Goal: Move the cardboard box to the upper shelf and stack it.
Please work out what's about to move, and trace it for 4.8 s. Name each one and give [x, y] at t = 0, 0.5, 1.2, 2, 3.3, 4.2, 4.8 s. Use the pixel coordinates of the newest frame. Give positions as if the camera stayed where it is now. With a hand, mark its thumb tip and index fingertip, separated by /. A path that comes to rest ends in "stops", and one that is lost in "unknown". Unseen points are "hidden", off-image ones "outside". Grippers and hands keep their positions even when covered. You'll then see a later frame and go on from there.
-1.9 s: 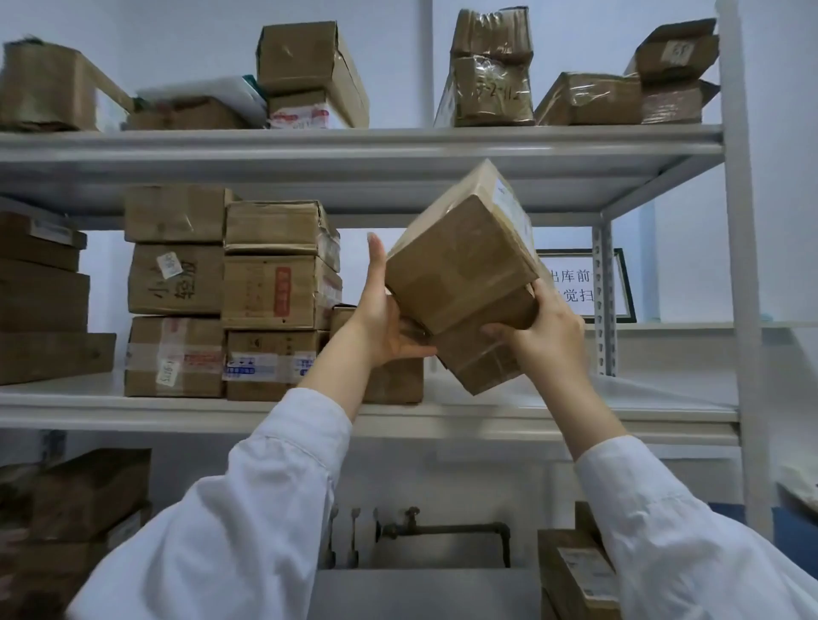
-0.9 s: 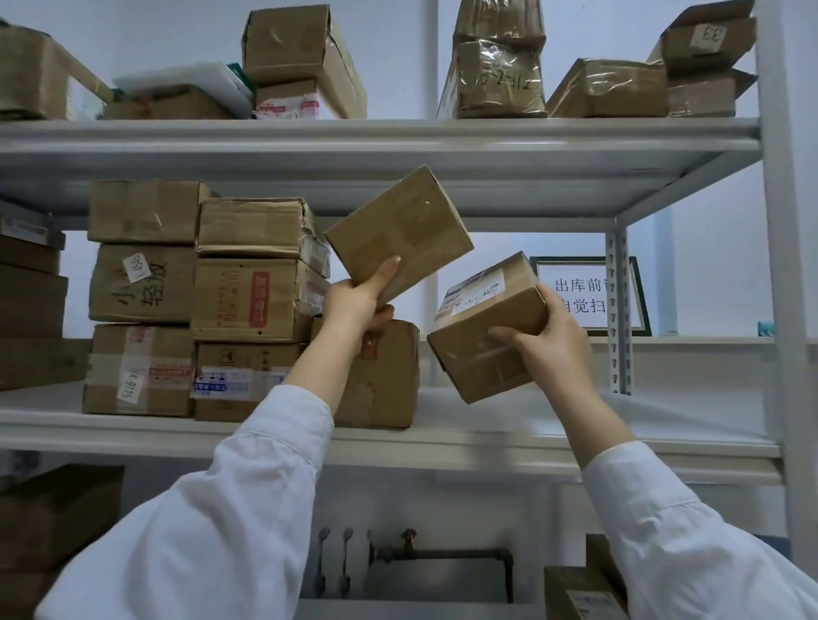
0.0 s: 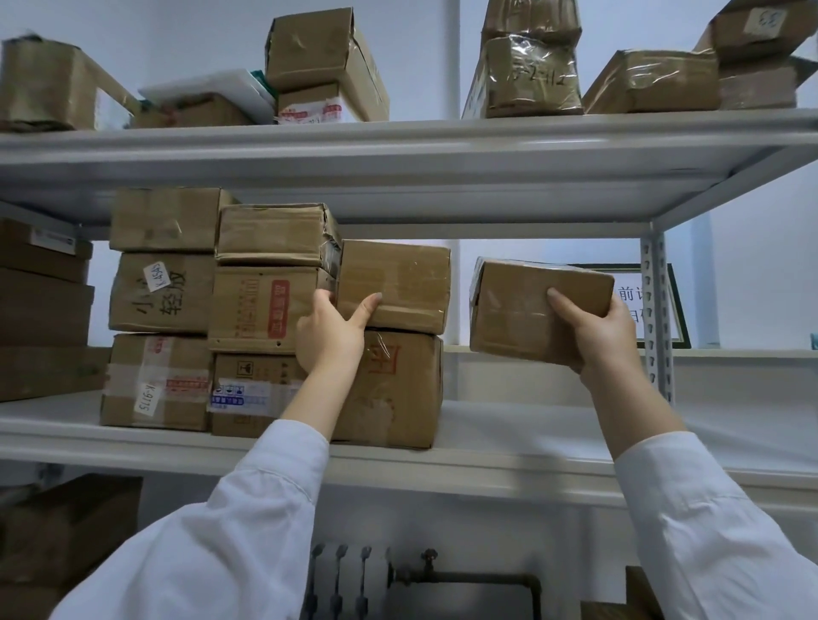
taped brown cardboard box: [394, 286] [396, 284] [396, 289] [396, 288] [407, 298] stops
taped brown cardboard box with label: [537, 311] [521, 271] [507, 194] [386, 195] [421, 258] stops
left hand: [375, 289]/[326, 293] [377, 292]/[331, 293] [378, 296]/[332, 298] [375, 298]/[334, 298] [427, 340]/[360, 303] [491, 511]/[509, 520] [575, 610]/outside
right hand: [546, 290]/[572, 283] [544, 247]/[563, 251] [527, 177]/[551, 186] [432, 217]/[444, 209] [442, 289]/[462, 277] [522, 532]/[505, 534] outside/[621, 613]

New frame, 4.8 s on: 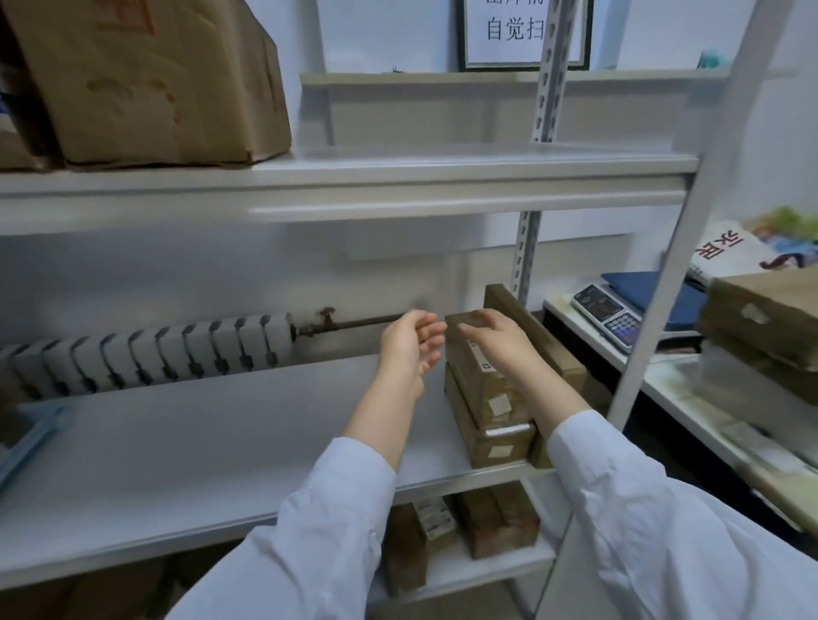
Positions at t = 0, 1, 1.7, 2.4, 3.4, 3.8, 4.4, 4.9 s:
small cardboard box with large shipping label: [483, 371] [476, 361] [411, 372] [350, 344] [266, 426] [275, 443] [210, 334] [285, 109]
small taped box with square sticker: [488, 431] [488, 431] [481, 404] [443, 338] [304, 331] [306, 333] [306, 214] [440, 67]
left hand: [422, 313]/[437, 317] [481, 355]/[476, 382] [401, 381]/[413, 392] [332, 371]/[340, 379] [362, 499]/[354, 432] [358, 509]/[347, 437] [291, 404]/[289, 331] [280, 240]/[289, 188]
right hand: [455, 322]/[467, 311] [487, 348]/[491, 338] [457, 421]/[506, 396] [478, 327]/[460, 345] [390, 319]/[354, 277] [416, 336]/[362, 287] [433, 252]/[378, 195] [519, 160]/[487, 144]

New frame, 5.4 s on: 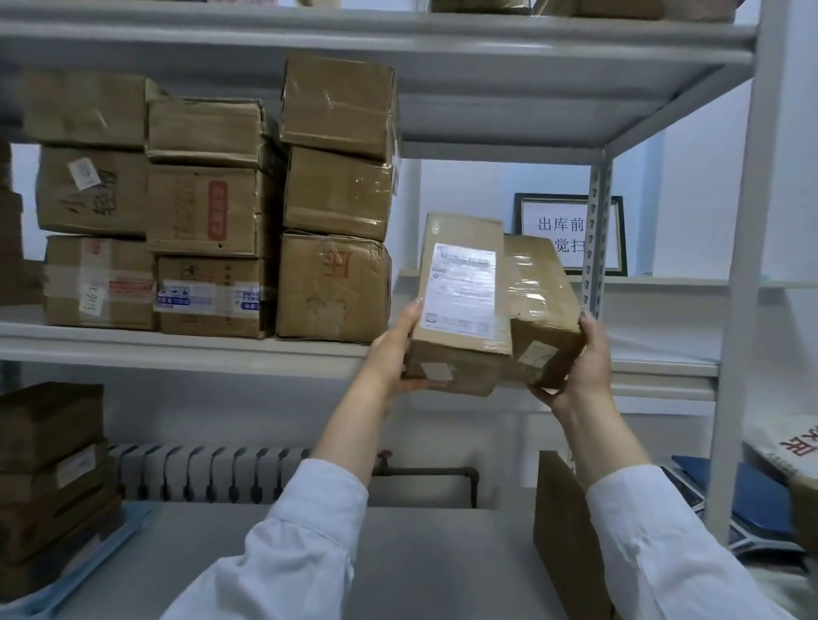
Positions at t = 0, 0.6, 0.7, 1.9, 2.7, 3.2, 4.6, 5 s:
small cardboard box with large shipping label: [460, 304] [425, 312] [428, 312] [440, 314] [433, 311] [421, 304] stops
small taped box with square sticker: [541, 311] [497, 271] [502, 261] [434, 226] stops
flat wide cardboard box: [566, 537] [566, 537] [566, 537] [566, 537] [566, 537] [566, 537] [594, 542] [590, 545]
left hand: [428, 301]/[443, 320] [415, 306]/[386, 335] [425, 311]/[376, 316] [411, 265]/[390, 238] [414, 282]/[389, 253] [421, 290]/[399, 262] [559, 494]/[564, 499] [588, 519]/[582, 543]
right hand: [574, 310]/[548, 317] [543, 247]/[518, 273] [553, 236]/[523, 264] [449, 254]/[439, 260] [439, 270]/[443, 238] [452, 281]/[465, 258] [596, 518]/[621, 490] [585, 546]/[598, 544]

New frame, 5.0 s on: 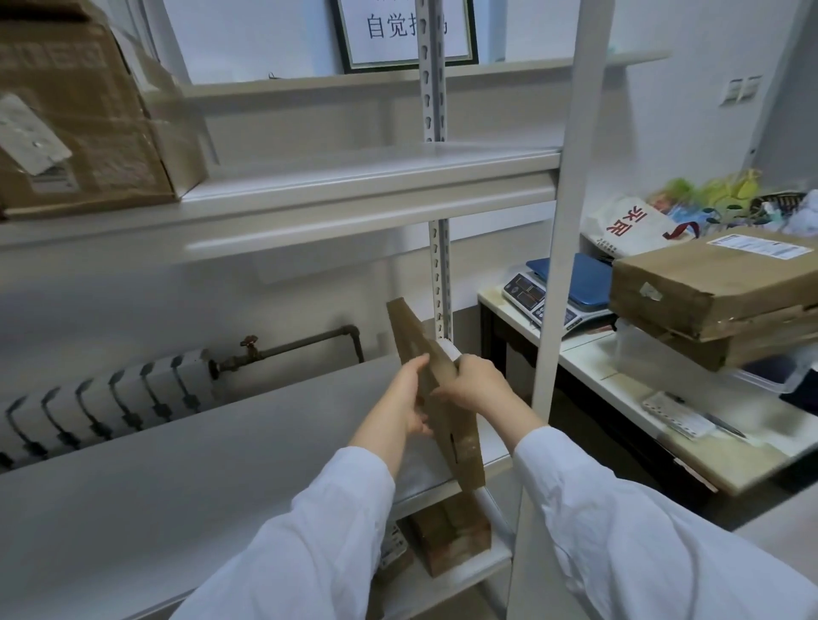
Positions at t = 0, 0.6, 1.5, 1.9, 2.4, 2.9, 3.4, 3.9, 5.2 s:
flat wide cardboard box: [437, 390] [392, 441] [190, 537] outside hidden hidden hidden hidden hidden
left hand: [435, 363]/[435, 384] [358, 408]/[353, 420] [191, 450]/[193, 466] [177, 436]/[167, 471] [34, 432]/[25, 536] unknown
right hand: [435, 389]/[450, 381] [409, 413]/[401, 394] [405, 389]/[397, 406] [424, 402]/[419, 420] [522, 329]/[542, 362] [556, 250]/[528, 279] [405, 154]/[359, 184] [230, 122]/[199, 150] [139, 10]/[133, 5]

